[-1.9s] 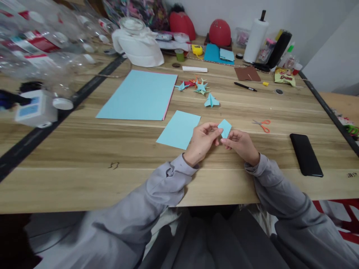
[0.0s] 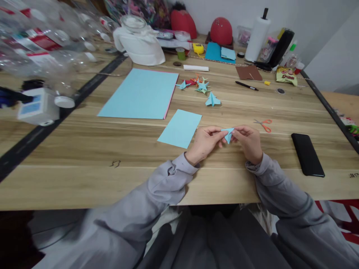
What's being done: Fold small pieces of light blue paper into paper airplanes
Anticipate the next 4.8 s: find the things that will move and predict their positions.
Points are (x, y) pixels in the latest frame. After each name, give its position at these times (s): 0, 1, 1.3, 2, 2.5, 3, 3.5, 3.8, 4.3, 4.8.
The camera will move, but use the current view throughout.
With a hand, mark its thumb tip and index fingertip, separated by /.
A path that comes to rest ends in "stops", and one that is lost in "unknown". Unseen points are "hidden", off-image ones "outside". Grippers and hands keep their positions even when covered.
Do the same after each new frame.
small folded light blue paper: (228, 134) (229, 135) (230, 137) (230, 141) (230, 140) (228, 138) (229, 144) (230, 139) (229, 148) (228, 145)
left hand: (232, 132)/(228, 134) (233, 130)/(230, 134) (234, 133)/(229, 136) (235, 136)/(229, 139) (237, 141)/(228, 142) (237, 138)/(228, 140) (239, 143)/(226, 147) (237, 139)/(227, 143) (235, 144)/(224, 149) (232, 141)/(225, 146)
right hand: (230, 130)/(232, 131) (229, 129)/(229, 132) (230, 129)/(230, 135) (230, 130)/(234, 140) (227, 132)/(232, 139) (230, 130)/(233, 138) (225, 139)/(233, 143) (227, 132)/(232, 138) (223, 138)/(228, 141) (224, 138)/(226, 129)

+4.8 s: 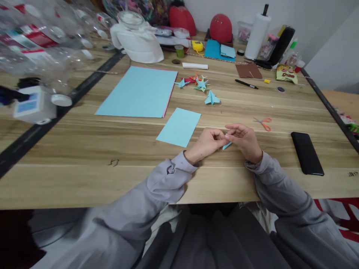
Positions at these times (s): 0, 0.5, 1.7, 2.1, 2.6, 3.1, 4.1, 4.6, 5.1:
small folded light blue paper: (227, 144) (229, 147) (227, 136) (228, 137) (227, 139) (226, 143) (229, 137) (223, 130) (225, 134)
left hand: (232, 140)/(224, 145) (235, 142)/(224, 147) (233, 136)/(221, 140) (234, 137)/(223, 140) (230, 136)/(225, 137) (231, 137)/(224, 139) (229, 129)/(221, 136) (225, 136)/(222, 137) (222, 138)/(221, 141)
right hand: (224, 137)/(225, 128) (225, 136)/(228, 131) (230, 132)/(233, 125) (230, 131)/(233, 125) (225, 135)/(233, 122) (226, 136)/(230, 124) (231, 130)/(232, 124) (231, 127)/(231, 126) (221, 139)/(225, 128)

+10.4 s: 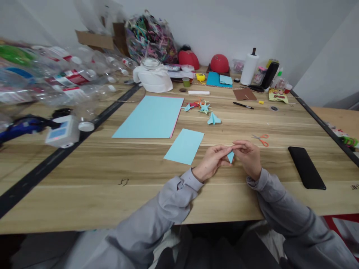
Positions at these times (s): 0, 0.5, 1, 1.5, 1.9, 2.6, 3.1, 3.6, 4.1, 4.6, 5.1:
small folded light blue paper: (231, 155) (228, 153) (229, 154) (228, 154) (226, 155) (227, 153) (228, 156) (228, 159) (234, 162) (235, 163) (230, 155)
left hand: (233, 148)/(232, 151) (233, 151)/(229, 149) (233, 149)/(230, 150) (231, 146)/(230, 152) (231, 146)/(225, 154) (230, 145)/(227, 152) (234, 148)/(230, 154) (234, 152)/(228, 158) (235, 155)/(228, 162) (234, 156)/(226, 163) (237, 155)/(230, 161)

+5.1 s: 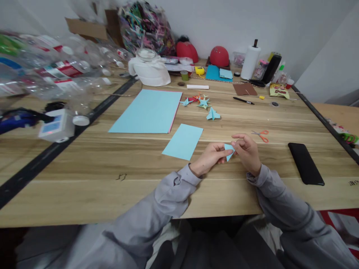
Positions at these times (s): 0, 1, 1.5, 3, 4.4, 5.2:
left hand: (236, 151)/(229, 157) (234, 149)/(229, 155) (233, 147)/(228, 145) (228, 143)/(222, 147) (225, 146)/(231, 146) (226, 146)/(228, 147)
right hand: (230, 142)/(232, 138) (231, 142)/(231, 138) (231, 141)/(230, 139) (228, 145)/(226, 141) (231, 143)/(232, 143) (230, 144)/(228, 144)

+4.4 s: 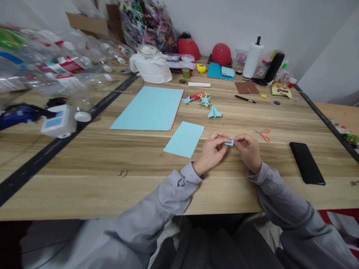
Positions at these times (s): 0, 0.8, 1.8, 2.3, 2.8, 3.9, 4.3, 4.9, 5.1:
left hand: (226, 145)/(232, 144) (227, 144)/(229, 145) (228, 140)/(226, 137) (227, 142)/(227, 140) (228, 144)/(229, 138) (229, 141)/(229, 139) (229, 141)/(229, 138) (228, 147)/(230, 139) (229, 148)/(230, 134)

